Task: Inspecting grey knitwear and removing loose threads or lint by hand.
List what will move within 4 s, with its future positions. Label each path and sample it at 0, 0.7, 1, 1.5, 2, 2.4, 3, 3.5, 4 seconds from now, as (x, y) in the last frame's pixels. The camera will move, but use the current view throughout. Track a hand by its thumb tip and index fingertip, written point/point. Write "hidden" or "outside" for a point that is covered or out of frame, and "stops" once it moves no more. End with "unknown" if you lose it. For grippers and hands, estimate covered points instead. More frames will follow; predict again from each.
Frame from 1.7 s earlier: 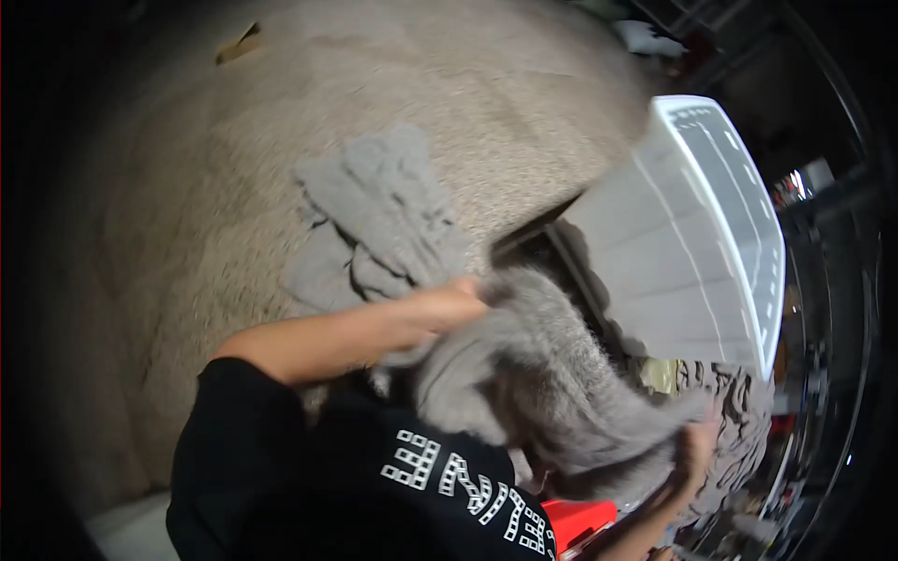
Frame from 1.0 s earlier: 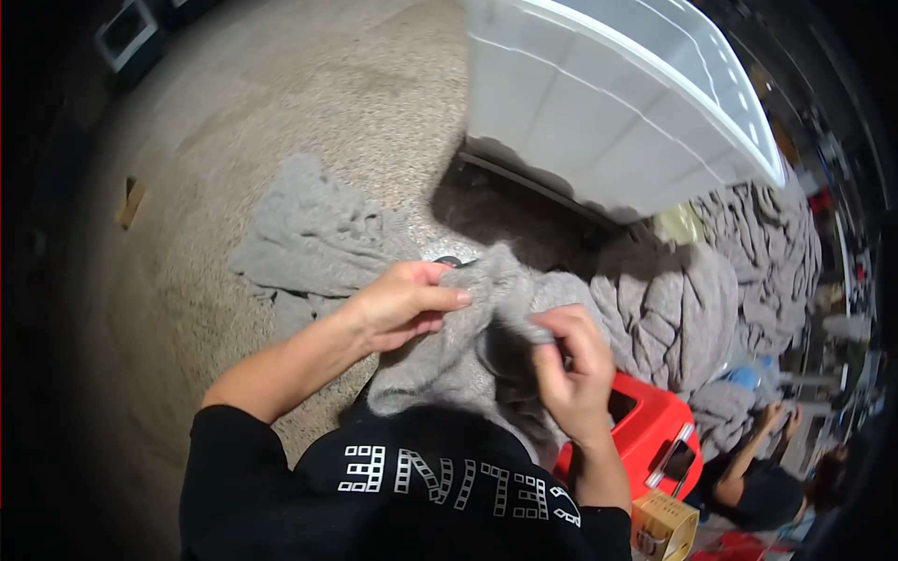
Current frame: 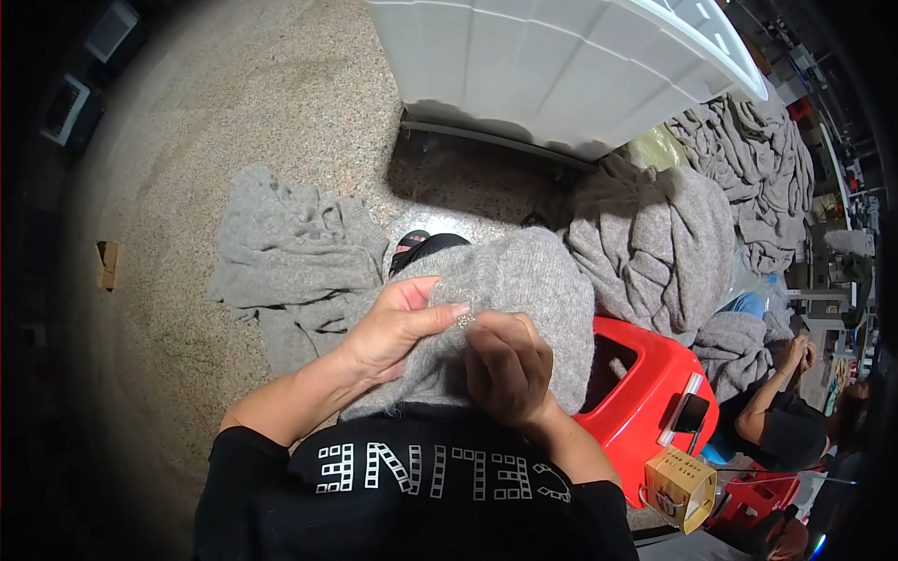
grey knit cardigan: (498, 297) (520, 308) (551, 331) (555, 334) (540, 338) (542, 342) (489, 297) (467, 328) (471, 326)
left hand: (465, 308)/(473, 298) (424, 323)/(431, 313) (430, 305)/(440, 288) (423, 319)/(432, 309) (393, 309)/(412, 302) (406, 303)/(431, 294) (446, 323)/(461, 320) (427, 290)/(431, 282) (423, 271)/(457, 262)
right hand: (476, 339)/(472, 331) (457, 365)/(443, 331) (464, 330)/(463, 322) (453, 331)/(450, 312) (443, 326)/(443, 313) (458, 310)/(458, 292) (489, 324)/(489, 312) (524, 301)/(526, 285) (524, 300)/(523, 283)

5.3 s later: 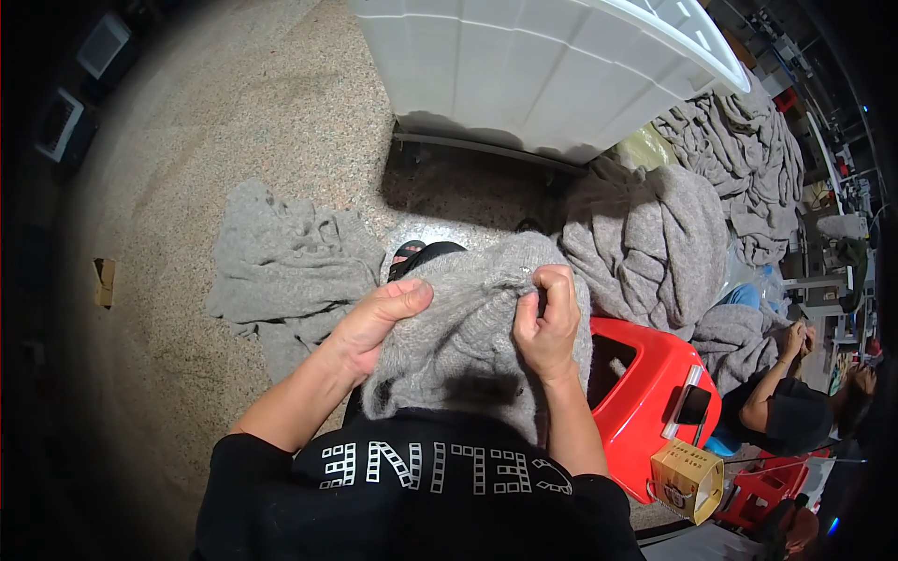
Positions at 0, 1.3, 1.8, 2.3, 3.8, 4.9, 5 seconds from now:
grey knit cardigan: (466, 330) (483, 335) (472, 338) (465, 326) (465, 351) (469, 303) (469, 303)
left hand: (428, 288)/(451, 290) (455, 307)/(474, 291) (417, 265)/(440, 266) (377, 233)/(410, 233) (451, 325)/(466, 308) (420, 308)/(439, 284) (421, 308)/(441, 284)

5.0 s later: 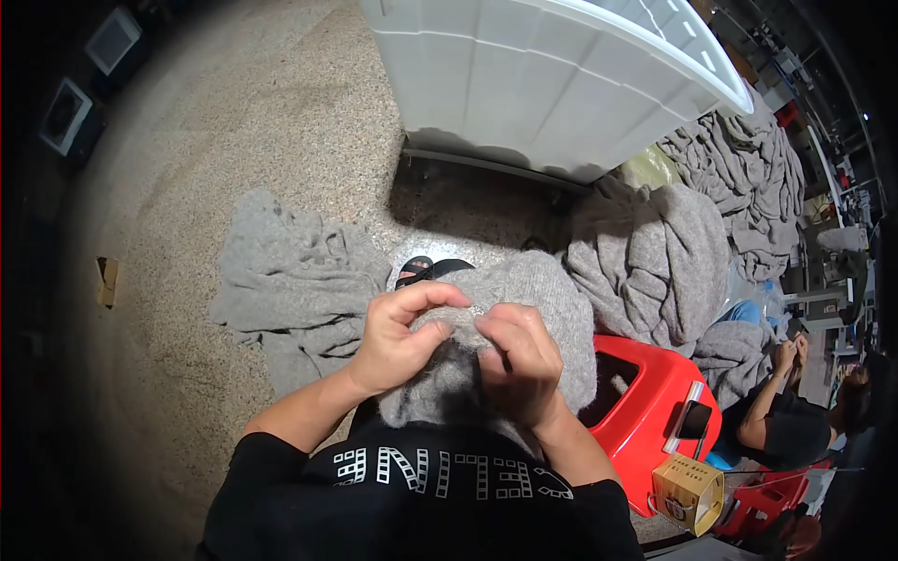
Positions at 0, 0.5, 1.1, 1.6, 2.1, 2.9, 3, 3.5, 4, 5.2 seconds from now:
grey knit cardigan: (484, 323) (489, 323) (496, 309) (501, 306) (501, 303) (495, 316) (489, 327) (474, 342) (485, 348) (492, 339)
left hand: (436, 327)/(457, 303) (445, 324)/(456, 312) (462, 342)/(461, 327) (443, 326)/(459, 309) (439, 329)/(463, 312) (450, 319)/(470, 305) (440, 300)/(453, 291) (378, 264)/(380, 259) (424, 316)/(450, 307) (423, 391)/(464, 383)
right hand: (493, 343)/(485, 322) (495, 339)/(489, 322) (498, 348)/(491, 336) (492, 341)/(486, 320) (488, 343)/(490, 323) (482, 333)/(498, 312) (484, 330)/(498, 305) (587, 321)/(580, 295) (615, 310)/(610, 281) (556, 296)/(549, 277)

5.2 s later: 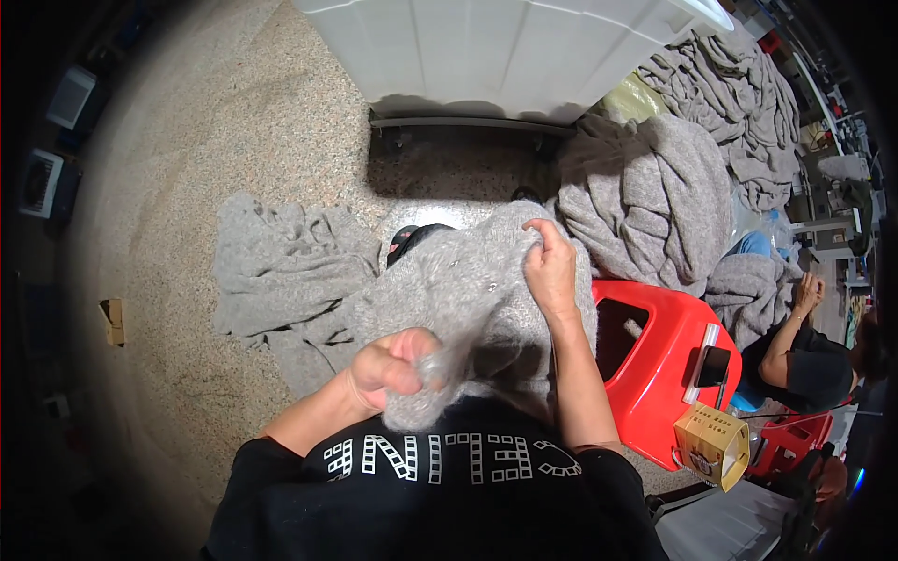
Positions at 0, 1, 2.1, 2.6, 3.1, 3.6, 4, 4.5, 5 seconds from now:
grey knit cardigan: (474, 306) (476, 278) (484, 275) (482, 278) (476, 278) (466, 298) (466, 298) (481, 284) (464, 300)
left hand: (397, 378)/(439, 363) (442, 294)/(446, 274) (406, 320)/(421, 312) (408, 313)/(425, 308) (429, 315)/(444, 311) (392, 267)/(395, 257) (409, 285)/(446, 272) (433, 350)/(466, 323) unknown
right hand: (545, 247)/(534, 227) (465, 313)/(462, 295) (456, 337)/(443, 313) (450, 336)/(447, 312) (465, 317)/(464, 294) (520, 298)/(511, 272) (520, 283)/(511, 259) (503, 282)/(487, 257) (547, 295)/(537, 279)

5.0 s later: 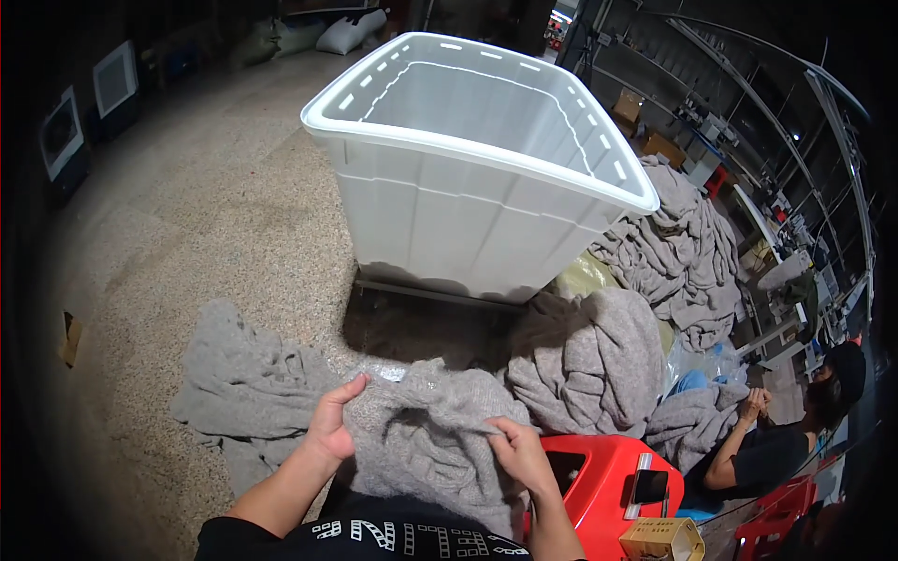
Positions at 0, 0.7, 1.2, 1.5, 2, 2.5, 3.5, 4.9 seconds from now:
grey knit cardigan: (428, 438) (443, 425) (444, 421) (443, 419) (444, 423) (441, 417) (436, 419) (226, 308)
right hand: (493, 437)/(486, 426) (451, 442)/(449, 432) (449, 447)/(442, 426) (438, 451)/(438, 431) (439, 444)/(439, 436) (435, 429)/(436, 412) (434, 436)/(435, 425) (612, 404)/(616, 406)

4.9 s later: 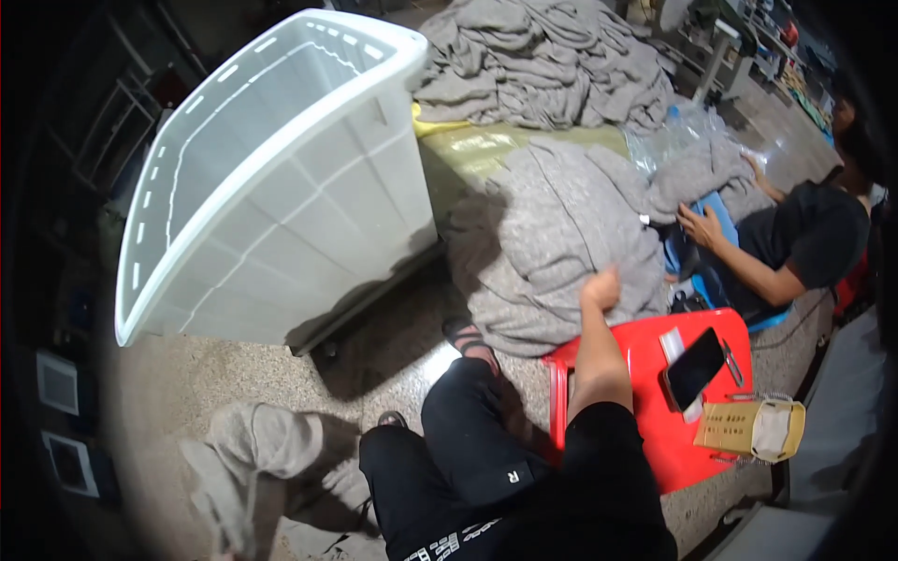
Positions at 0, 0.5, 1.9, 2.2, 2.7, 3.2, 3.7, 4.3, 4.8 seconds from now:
grey knit cardigan: (253, 456) (306, 477) stops
grey knit cardigan: (561, 238) (538, 275) (549, 446) outside (409, 514) (396, 513) (382, 525) (360, 528) (371, 511)
left hand: (238, 553)/(224, 550) (470, 382)/(455, 349) (326, 405)/(338, 394) outside (378, 555)/(380, 548) outside/(336, 556) (305, 558)/(301, 549) (320, 511)/(316, 509) (347, 518)/(345, 511)
right hand: (600, 270)/(607, 267) (418, 334)/(421, 311) unknown

